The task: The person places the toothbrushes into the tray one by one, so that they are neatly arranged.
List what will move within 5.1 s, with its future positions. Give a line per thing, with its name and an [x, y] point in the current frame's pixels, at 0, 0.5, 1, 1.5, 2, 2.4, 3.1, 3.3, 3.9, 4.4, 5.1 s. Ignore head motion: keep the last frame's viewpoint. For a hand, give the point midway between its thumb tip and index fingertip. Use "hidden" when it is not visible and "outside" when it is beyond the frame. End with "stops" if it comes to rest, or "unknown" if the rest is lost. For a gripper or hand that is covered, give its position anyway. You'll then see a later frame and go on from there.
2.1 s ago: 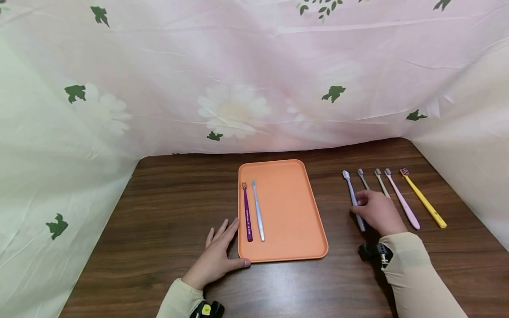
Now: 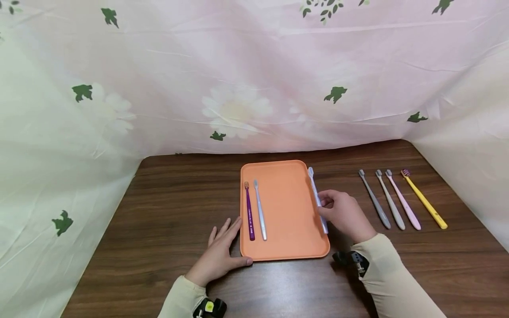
lavender-blue toothbrush: [318, 201] [304, 202] [295, 203] [287, 204] [280, 207] [274, 209] stops
right hand: [322, 204] [308, 206] [299, 207] [290, 207] [282, 210] [277, 212] [276, 215] [276, 215] [281, 212] [289, 211] [308, 211]

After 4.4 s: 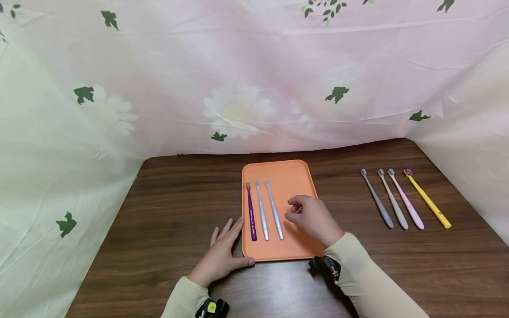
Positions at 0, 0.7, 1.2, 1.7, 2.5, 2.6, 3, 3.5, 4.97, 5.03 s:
right hand: [291, 211] [310, 211] [321, 210] [330, 208] [350, 202] [354, 201] [366, 199] [377, 197] [377, 203] [376, 202]

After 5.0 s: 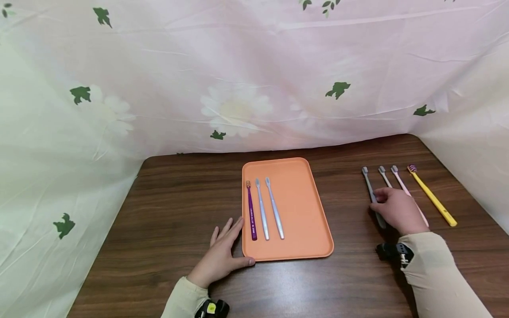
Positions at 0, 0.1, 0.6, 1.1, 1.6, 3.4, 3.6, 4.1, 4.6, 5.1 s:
dark gray toothbrush: [374, 198] [373, 198] [365, 196] [354, 197] [340, 197] [300, 201] [297, 201] [293, 203] [291, 205] [290, 207]
right hand: [379, 201] [379, 201] [370, 200] [358, 201] [345, 201] [303, 204] [301, 205] [297, 207] [293, 209] [292, 212]

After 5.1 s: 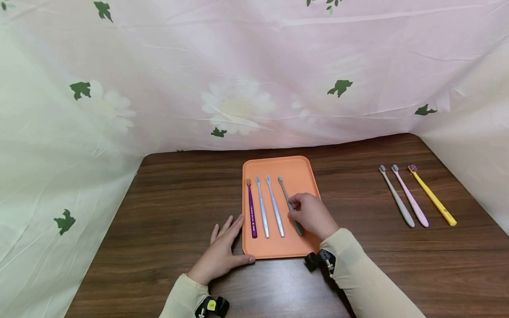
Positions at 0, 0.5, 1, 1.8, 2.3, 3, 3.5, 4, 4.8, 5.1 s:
right hand: [293, 211] [294, 209] [303, 204] [323, 201] [337, 201] [359, 203] [373, 199] [385, 196] [401, 195] [400, 196]

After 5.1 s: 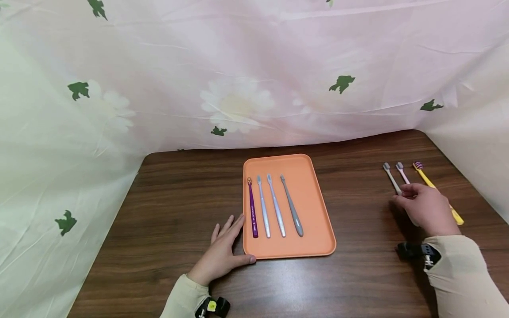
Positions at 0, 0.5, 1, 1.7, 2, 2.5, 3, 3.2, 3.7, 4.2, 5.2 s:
light gray toothbrush: [400, 193] [399, 193] [399, 193] [394, 193] [392, 193] [382, 192] [373, 191] [368, 193] [355, 194] [339, 196] [313, 198]
right hand: [405, 194] [405, 195] [405, 196] [404, 202] [401, 202] [390, 199] [380, 199] [375, 200] [362, 201] [345, 203] [319, 206]

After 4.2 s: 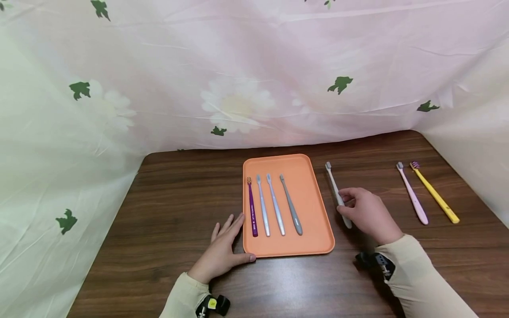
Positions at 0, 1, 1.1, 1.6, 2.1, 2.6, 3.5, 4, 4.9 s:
light gray toothbrush: [338, 195] [312, 197] [310, 198] [299, 201] [287, 203] [285, 205] stops
right hand: [344, 202] [318, 205] [316, 205] [304, 209] [292, 211] [290, 211] [288, 215] [291, 210] [294, 210]

